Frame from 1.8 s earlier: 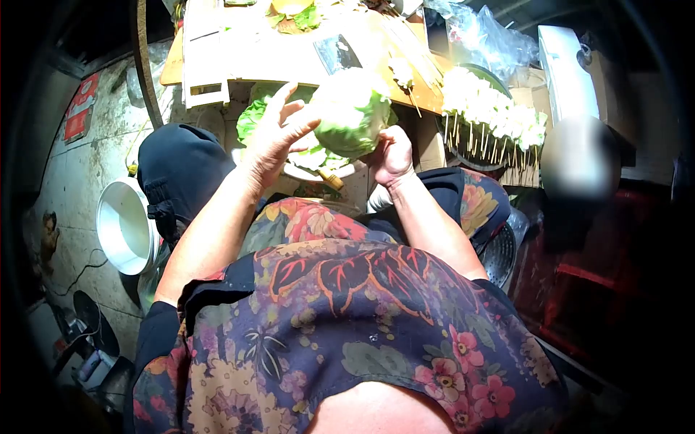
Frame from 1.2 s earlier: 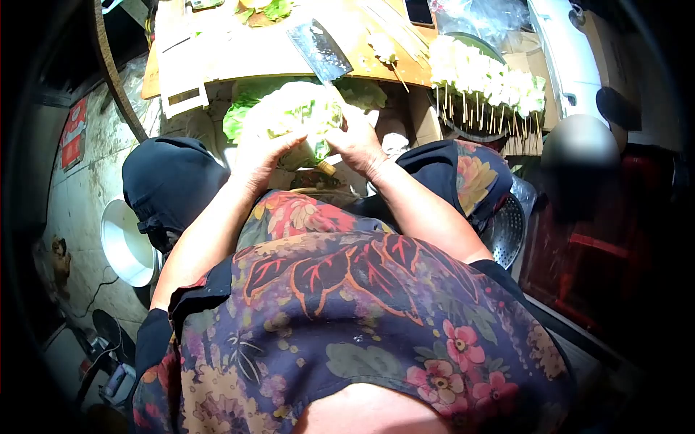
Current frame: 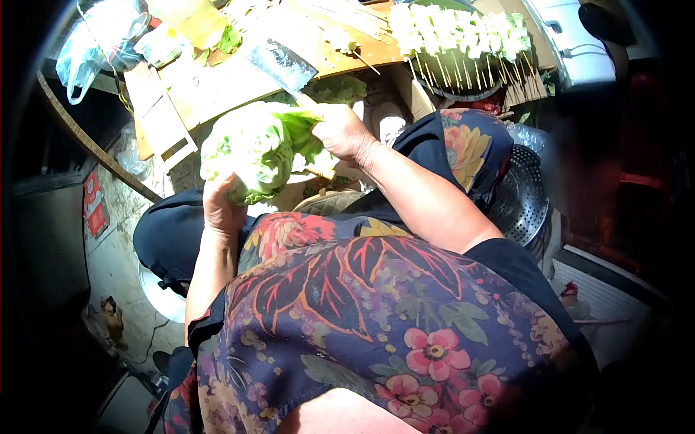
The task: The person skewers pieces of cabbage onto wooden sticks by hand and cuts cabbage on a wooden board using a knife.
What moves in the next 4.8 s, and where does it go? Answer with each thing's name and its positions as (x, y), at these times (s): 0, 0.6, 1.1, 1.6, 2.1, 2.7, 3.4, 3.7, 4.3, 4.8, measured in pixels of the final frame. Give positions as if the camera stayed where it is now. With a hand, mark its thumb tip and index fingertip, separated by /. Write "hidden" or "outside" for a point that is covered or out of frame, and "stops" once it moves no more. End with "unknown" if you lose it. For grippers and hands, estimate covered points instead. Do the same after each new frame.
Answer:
green cabbage head: (252, 150) (215, 150) (192, 158) (242, 149) (234, 91) (222, 64) (219, 65) (230, 73) stops
cleaver with wooden handle: (283, 65) (283, 65) (283, 65) (283, 65) (283, 65) (289, 59) (309, 56) (330, 48) (273, 57) (268, 60)
large outer cabbage leaf: (302, 136) (294, 130) (306, 118) (300, 134) (294, 150) stops
left hand: (226, 171)/(237, 157) (182, 169)/(201, 140) (171, 167)/(186, 153) (205, 149)/(240, 137) (217, 103)/(224, 121) (215, 85)/(207, 92) (237, 76)/(202, 54) (239, 85)/(211, 57) (244, 94)/(219, 58) (244, 96)/(221, 61)
right hand: (315, 124)/(295, 99) (308, 124)/(298, 124) (302, 117)/(305, 113) (282, 169)/(267, 102) (249, 80)/(255, 86) (272, 82)/(286, 66) (319, 84)/(316, 53) (362, 79)/(349, 42) (279, 106)/(283, 83) (269, 104)/(273, 82)

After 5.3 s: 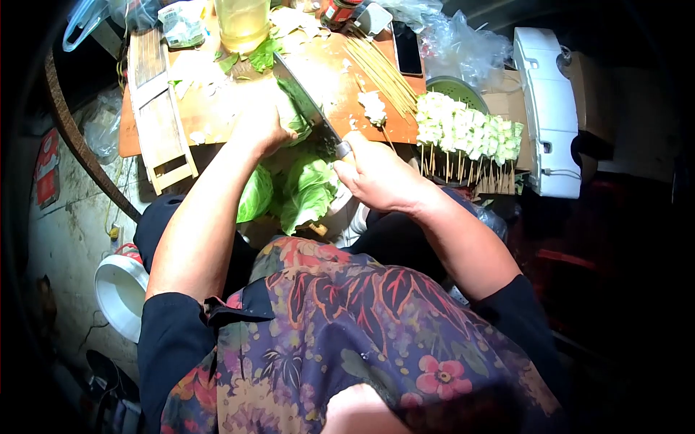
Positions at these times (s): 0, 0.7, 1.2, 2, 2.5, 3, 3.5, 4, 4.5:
green cabbage head: (278, 111) (284, 106) (296, 107) (258, 109) (250, 115) (260, 110) (261, 108) (262, 106) (254, 102)
cleaver with wooden handle: (305, 103) (291, 90) (294, 102) (295, 101) (300, 96) (300, 81) (278, 111) (272, 103) (252, 93)
left hand: (286, 137)/(274, 93) (290, 136)/(279, 95) (291, 141)/(282, 94) (246, 92)/(248, 86) (232, 102)/(239, 97) (240, 105)/(236, 103) (236, 102)/(239, 101) (243, 94)/(247, 100) (235, 101)/(244, 104)
right hand: (338, 166)/(347, 150) (309, 139)/(319, 153) (316, 148)/(327, 142) (320, 145)/(325, 139) (330, 130)/(337, 121) (326, 133)/(335, 119) (318, 170)/(326, 155) (310, 158)/(320, 145) (286, 135)/(293, 127)

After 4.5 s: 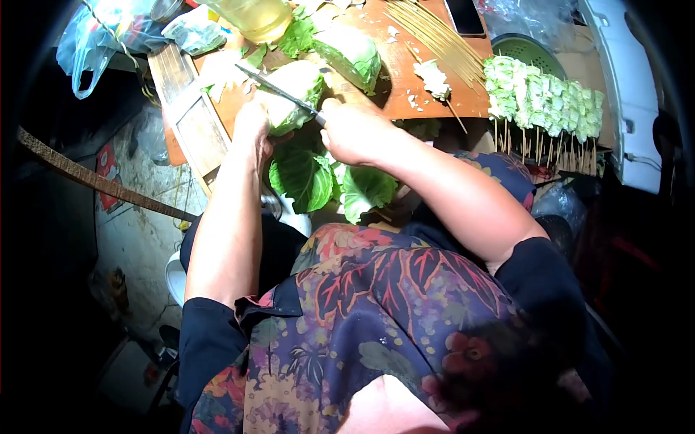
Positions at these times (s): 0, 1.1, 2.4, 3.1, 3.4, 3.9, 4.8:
green cabbage head: (289, 95) (277, 114) (233, 99) (226, 111) stops
cleaver with wooden handle: (278, 91) (271, 124) (272, 109) (318, 54) (325, 54) (314, 85) (306, 93)
cabbage wedge: hidden (314, 83) (314, 83) (314, 83) (313, 83) (328, 98) (323, 101)
left hand: (268, 98)/(280, 98) (290, 133)/(282, 118) (236, 117)/(217, 90) (278, 116)/(287, 109) (291, 85)/(260, 70) (305, 100)/(286, 95) (313, 102)/(293, 84)
right hand: (327, 130)/(336, 118) (328, 172)/(338, 154) (327, 152)/(330, 138) (353, 128)/(361, 120) (361, 127)/(370, 118) (366, 149)/(374, 135) (365, 143)/(363, 133)

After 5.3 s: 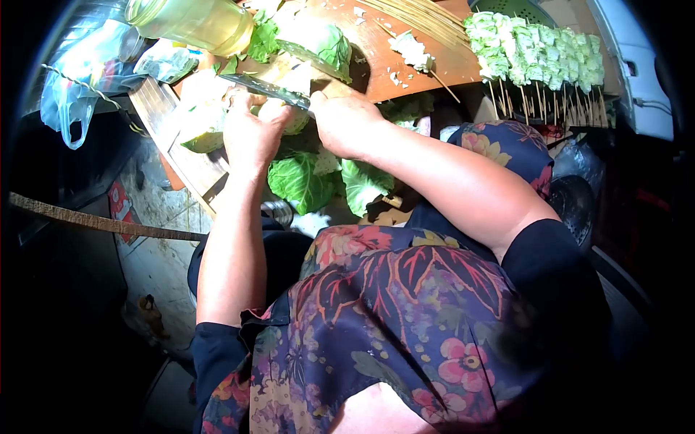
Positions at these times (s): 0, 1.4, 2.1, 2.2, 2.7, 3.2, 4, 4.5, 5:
cleaver with wooden handle: (266, 90) (320, 19) (325, 30) (324, 40) (320, 73) (318, 80) (291, 58) (295, 60) (284, 86)
cut cabbage chunk: (316, 46) (290, 39) (318, 80) (313, 78) (312, 74) (313, 73) (304, 66) (334, 41) (334, 41)
cabbage wedge: (278, 106) (217, 92) stops
cabbage wedge: hidden hidden hidden hidden hidden hidden hidden (291, 83) (296, 102)
left hand: (283, 109)/(259, 103) (282, 59)/(267, 37) (308, 65)/(298, 60) (302, 68)/(295, 64) (289, 73)/(290, 71) (290, 71)/(293, 67) (275, 66)/(279, 75) (273, 71)/(273, 72) (293, 112)/(266, 86)
right hand: (330, 119)/(329, 111) (369, 104)/(375, 81) (382, 114)/(390, 93) (385, 124)/(390, 104) (387, 146)/(393, 128) (384, 144)/(392, 127) (360, 104)/(364, 97) (349, 106)/(356, 95) (352, 146)/(360, 122)

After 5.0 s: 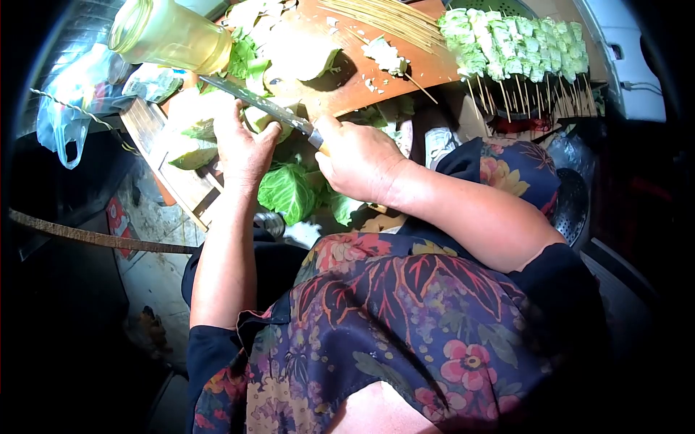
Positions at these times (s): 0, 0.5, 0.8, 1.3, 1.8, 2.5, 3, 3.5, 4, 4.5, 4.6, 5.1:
cleaver with wooden handle: (256, 103) (255, 106) (264, 99) (284, 98) (266, 110) (281, 109) (268, 102) (268, 52) (294, 19) (314, 11) (311, 13) (285, 78)
cut cabbage chunk: (303, 54) (303, 54) (303, 54) (303, 54) (303, 54) (303, 54) (303, 54) (303, 54) (271, 49) (286, 49) (284, 47) (284, 82)
cabbage wedge: (267, 117) (272, 115) (271, 117) (270, 116) (254, 127) (251, 135) (214, 117) (206, 110) stops
left hand: (271, 126)/(243, 102) (275, 120)/(247, 104) (277, 117)/(250, 102) (279, 118)/(247, 104) (246, 133)/(224, 112) (247, 129)/(230, 113) (206, 154)/(197, 122) (293, 110)/(288, 90) (263, 78)/(255, 53) (296, 67)/(276, 51) (308, 70)/(292, 53) (286, 92)/(260, 75)
right hand: (324, 156)/(332, 131) (330, 161)/(336, 144) (330, 148)/(336, 131) (334, 144)/(339, 128) (331, 152)/(339, 135) (345, 146)/(349, 135) (334, 147)/(343, 133) (329, 130)/(331, 105) (344, 111)/(350, 89) (356, 105)/(362, 87) (357, 107)/(364, 91) (354, 140)/(359, 120)

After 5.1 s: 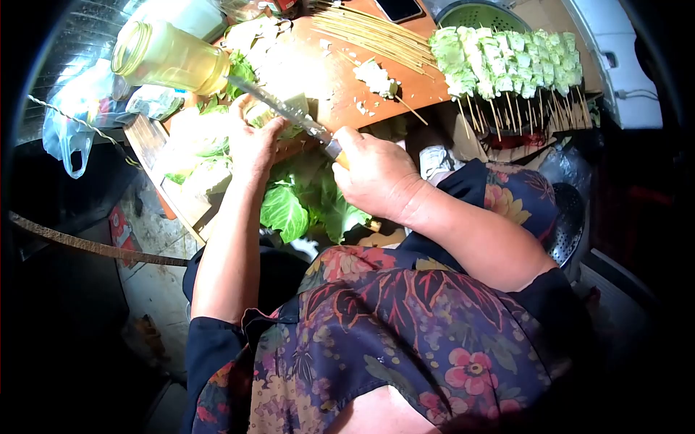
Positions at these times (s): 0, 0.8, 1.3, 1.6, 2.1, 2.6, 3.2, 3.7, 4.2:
cleaver with wooden handle: (277, 106) (270, 129) (275, 114) (278, 109) (283, 83) (300, 121) (320, 89) (323, 85) (316, 82)
cut cabbage chunk: (277, 109) (276, 124) (282, 123) (284, 121) (255, 137) (221, 144) (242, 143) (290, 131) (284, 134)
left hand: (280, 116)/(255, 99) (275, 132)/(252, 116) (285, 131)/(259, 111) (287, 131)/(264, 111) (254, 149)/(238, 125) (220, 159)/(206, 130) (232, 144)/(224, 122) (279, 127)/(283, 97) (297, 147)/(274, 122)
right hand: (342, 166)/(347, 146) (338, 176)/(342, 164) (340, 155)/(340, 146) (336, 147)/(337, 137) (343, 138)/(345, 119) (361, 154)/(362, 142) (369, 136)/(372, 118) (367, 135)/(370, 119) (329, 138)/(326, 116)

